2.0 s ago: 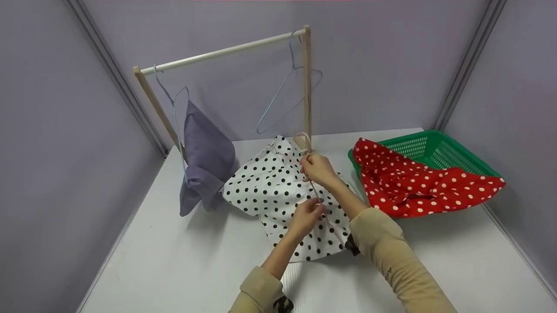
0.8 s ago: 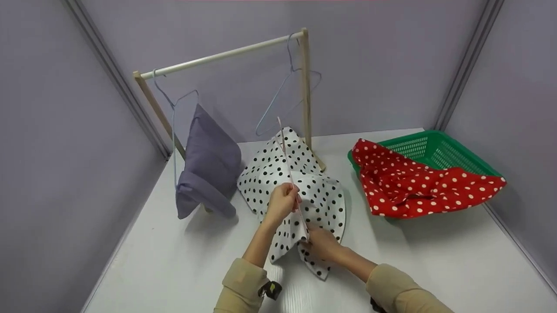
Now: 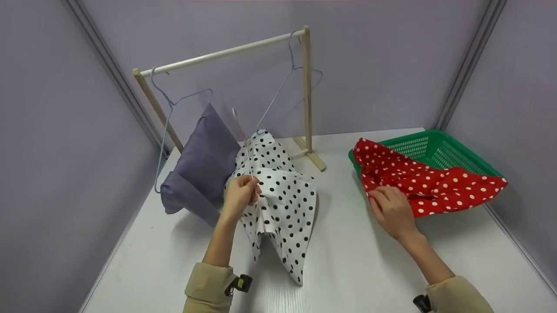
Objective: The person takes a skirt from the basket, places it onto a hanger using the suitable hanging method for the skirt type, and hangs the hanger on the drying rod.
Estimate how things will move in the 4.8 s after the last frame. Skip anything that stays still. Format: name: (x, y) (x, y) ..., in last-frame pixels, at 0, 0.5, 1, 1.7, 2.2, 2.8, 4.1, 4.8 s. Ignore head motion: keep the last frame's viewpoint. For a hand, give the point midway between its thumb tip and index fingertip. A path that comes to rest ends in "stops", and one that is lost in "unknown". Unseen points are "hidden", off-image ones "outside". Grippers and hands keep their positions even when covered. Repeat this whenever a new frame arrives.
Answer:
white skirt with black polka dots: (277, 193) (260, 171) (245, 153) (240, 157) (239, 153) stops
pink hanger: (251, 165) (223, 138) (202, 113) (204, 114) (203, 116) (209, 118) stops
red skirt with white polka dots: (416, 183) (416, 183) (416, 183) (416, 183) (416, 183) (416, 183) (416, 178) (400, 179)
left hand: (257, 183) (234, 158) (214, 134) (208, 136) (203, 145) (274, 159) (391, 206) (370, 176)
right hand: (367, 198) (382, 203) (382, 205) (383, 205) (385, 204) (389, 207) (417, 207) (432, 202)

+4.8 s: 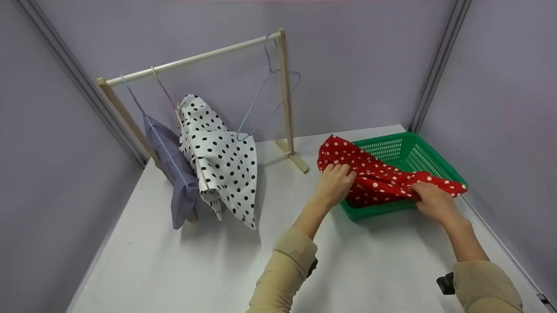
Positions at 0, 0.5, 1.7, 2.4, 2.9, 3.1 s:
red skirt with white polka dots: (379, 178) (374, 178) (362, 176) (337, 167) (326, 164) (324, 167)
green plastic basket: (402, 163) (402, 163) (396, 167) (396, 174) (398, 175) (404, 188)
left hand: (351, 177) (343, 173) (314, 161) (273, 150) (256, 145) (257, 144)
right hand: (411, 197) (421, 199) (435, 197) (437, 197) (441, 197) (448, 203)

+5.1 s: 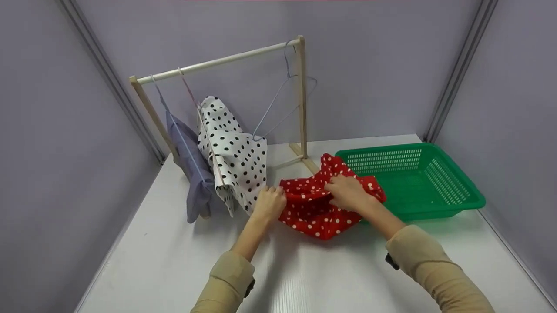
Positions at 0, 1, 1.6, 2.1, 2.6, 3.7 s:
red skirt with white polka dots: (326, 202) (323, 202) (323, 200) (321, 199) (333, 194) (312, 172)
left hand: (278, 197) (274, 194) (268, 196) (268, 196) (271, 200) (263, 193)
right hand: (327, 196) (322, 188) (318, 187) (329, 184) (331, 164) (299, 125)

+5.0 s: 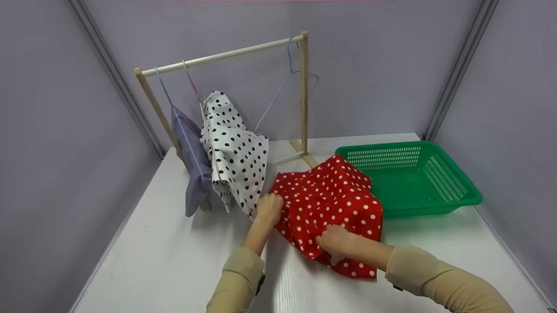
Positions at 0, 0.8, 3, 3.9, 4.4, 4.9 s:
red skirt with white polka dots: (331, 209) (325, 197) (327, 206) (326, 206) (320, 208) (319, 210)
left hand: (276, 205) (275, 214) (283, 240) stops
right hand: (328, 256) (329, 234) (372, 239) (368, 181) (338, 188) (345, 205)

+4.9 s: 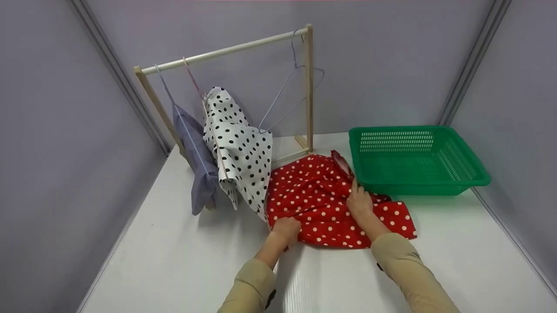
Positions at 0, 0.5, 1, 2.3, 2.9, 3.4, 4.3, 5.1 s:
left hand: (292, 235) (292, 236) (289, 236) (294, 230) (275, 146) (260, 123) (282, 118) (290, 110)
right hand: (353, 197) (351, 203) (344, 215) (347, 223) stops

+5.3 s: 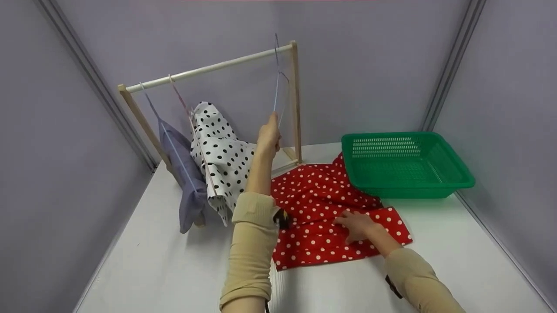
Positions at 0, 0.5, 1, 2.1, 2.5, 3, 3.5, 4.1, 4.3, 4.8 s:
red skirt with white polka dots: (323, 215) (323, 215) (323, 215) (328, 214) (328, 215) (331, 203) (336, 199) (338, 203) stops
light blue hanger: (280, 92) (279, 112) (271, 146) (273, 183) (275, 185) (267, 184) (271, 185) (284, 193) (285, 192) (296, 190)
left hand: (277, 123) (276, 151) (271, 186) (277, 217) (279, 223) (275, 226) (278, 229) (291, 235) stops
right hand: (338, 234) (338, 234) (338, 234) (296, 258) (297, 250) (311, 216) (334, 194) (319, 202) (309, 216) (307, 216)

